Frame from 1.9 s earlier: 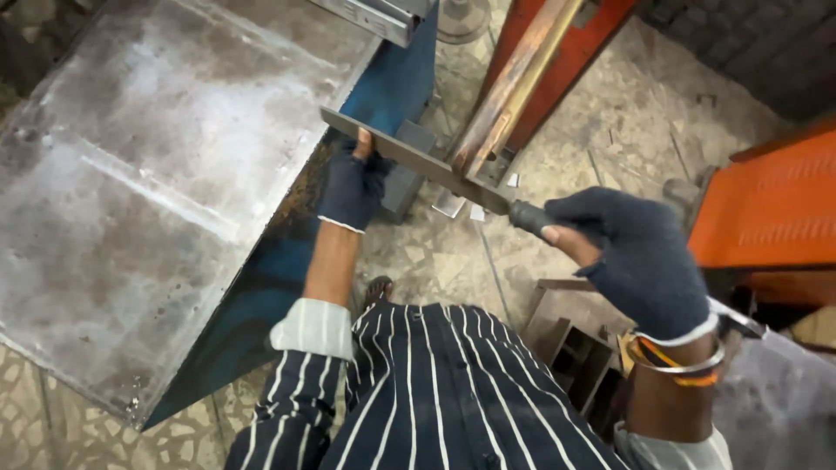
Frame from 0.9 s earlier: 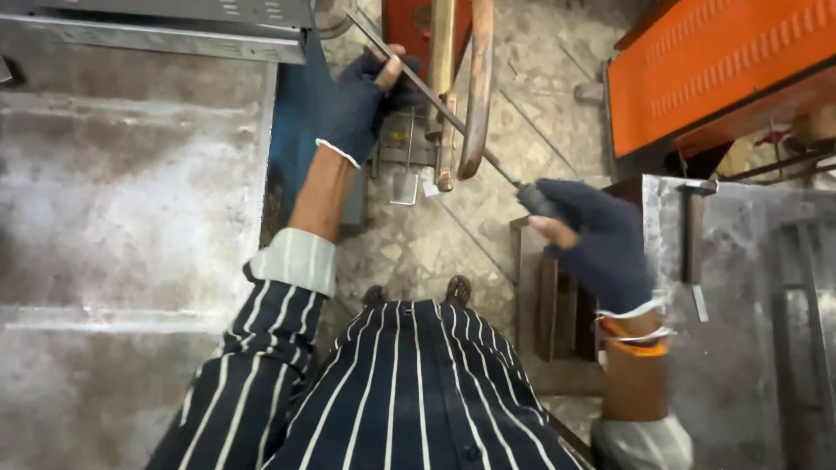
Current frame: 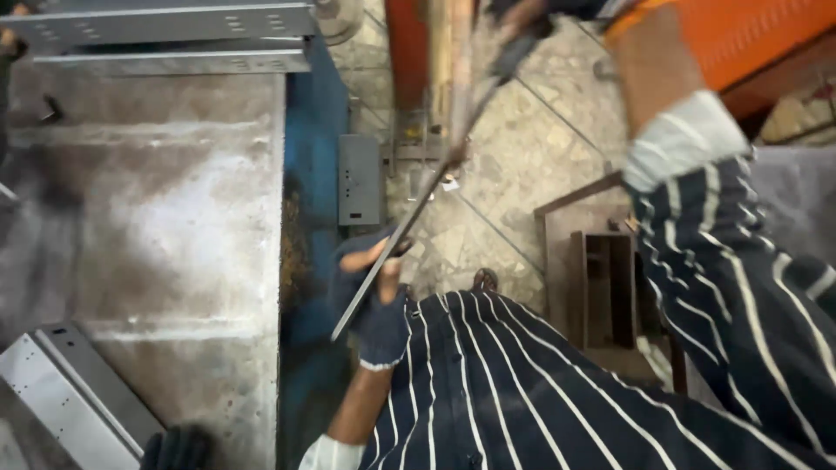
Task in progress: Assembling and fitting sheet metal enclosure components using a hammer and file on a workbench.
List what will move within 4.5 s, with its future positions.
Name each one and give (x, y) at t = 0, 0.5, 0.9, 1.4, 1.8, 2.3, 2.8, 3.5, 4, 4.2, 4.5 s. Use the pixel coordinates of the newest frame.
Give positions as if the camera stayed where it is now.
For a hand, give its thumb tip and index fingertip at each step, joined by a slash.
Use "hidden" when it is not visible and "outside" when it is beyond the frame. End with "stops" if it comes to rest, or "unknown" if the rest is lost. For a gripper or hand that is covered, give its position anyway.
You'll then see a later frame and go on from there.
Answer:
flat hand file with dark handle: (434, 180) (426, 203) (479, 176) (467, 210) (528, 296) (728, 278) (724, 244) (725, 257) stops
gray sheet metal enclosure frame: hidden (163, 233) (163, 233) (163, 233) hidden hidden hidden (173, 239) (261, 247) (339, 249) (534, 281)
left hand: (398, 259)/(388, 248) (396, 268)/(388, 262) (377, 177)/(370, 178) (419, 137)/(421, 139) (522, 254)/(516, 257) (660, 303)/(652, 307) (528, 263)/(527, 259) (278, 229)/(235, 223) (406, 246)/(396, 239) (476, 254)/(464, 238) (620, 283)/(610, 264)

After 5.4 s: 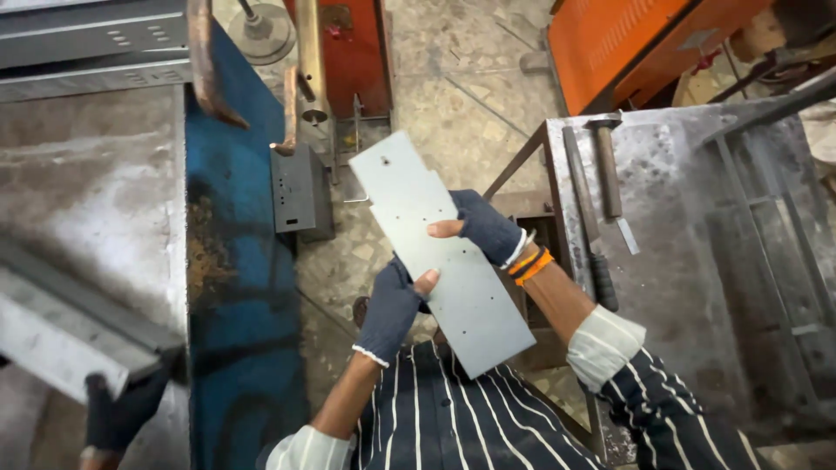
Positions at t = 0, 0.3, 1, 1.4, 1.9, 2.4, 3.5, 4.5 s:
gray sheet metal enclosure frame: (440, 255) (340, 235) (350, 213) (396, 218) (406, 215) (421, 226) (189, 259) (176, 236)
small flat metal strip: (628, 236) (628, 236) (628, 236) (646, 228) (579, 209) (489, 184) (325, 263) hidden
left hand: (435, 273)/(430, 258) (381, 261)/(379, 246) (331, 230)/(334, 231) (345, 232)/(334, 232) (353, 229)/(330, 210) (370, 227)/(368, 211) (313, 250)/(343, 252) (276, 166)/(281, 149)
right hand: (431, 230)/(420, 215) (363, 217)/(349, 196) (526, 190)/(523, 189) (649, 238)/(657, 232) (639, 230)/(645, 233) (506, 192)/(501, 179) (321, 246)/(371, 157) (337, 237)/(364, 154)

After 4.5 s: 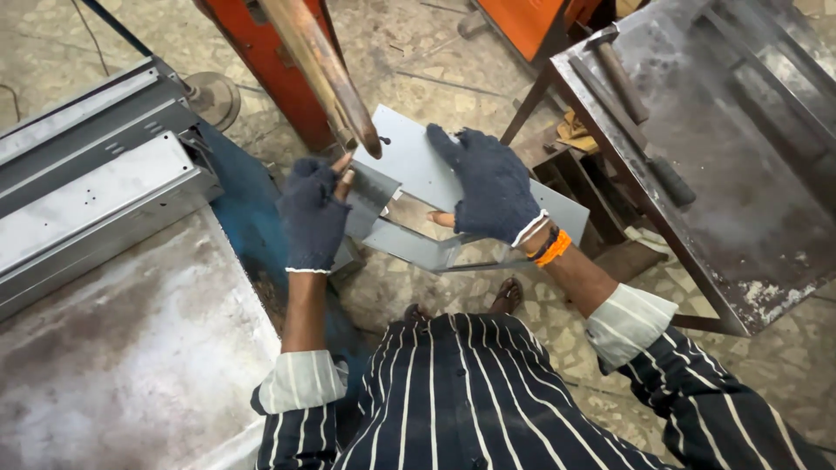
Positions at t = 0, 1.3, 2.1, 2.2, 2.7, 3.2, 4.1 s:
left hand: (347, 176)/(345, 158) (384, 164)/(363, 142) (364, 158)/(345, 143) (362, 161)/(348, 146) (363, 167)/(354, 143) stops
right hand: (434, 219)/(434, 126) (427, 220)/(429, 133) (441, 226)/(429, 139) (442, 225)/(429, 139) (439, 226)/(424, 141) (440, 228)/(420, 146) (429, 228)/(422, 148)

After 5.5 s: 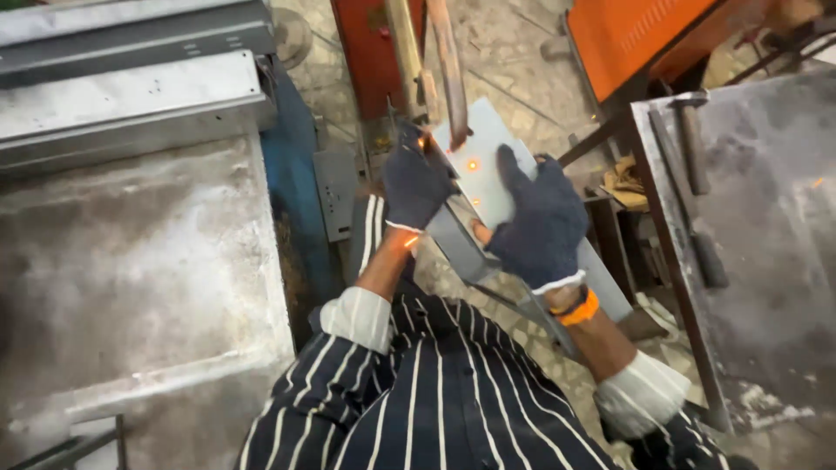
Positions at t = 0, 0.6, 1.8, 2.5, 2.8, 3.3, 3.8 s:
gray sheet metal enclosure frame: (496, 219) (495, 220) (531, 188) (535, 173) (531, 190) (510, 246) (519, 278)
left hand: (452, 173)/(430, 135) (445, 166)/(398, 115) (481, 186)/(430, 151) (485, 185)/(434, 160) (490, 190)/(429, 142) (475, 210)/(451, 158) (454, 242)/(468, 205)
right hand: (474, 230)/(505, 153) (470, 226)/(500, 148) (528, 215)/(503, 143) (529, 208)/(505, 138) (533, 224)/(515, 150) (489, 256)/(545, 170) (498, 282)/(572, 207)

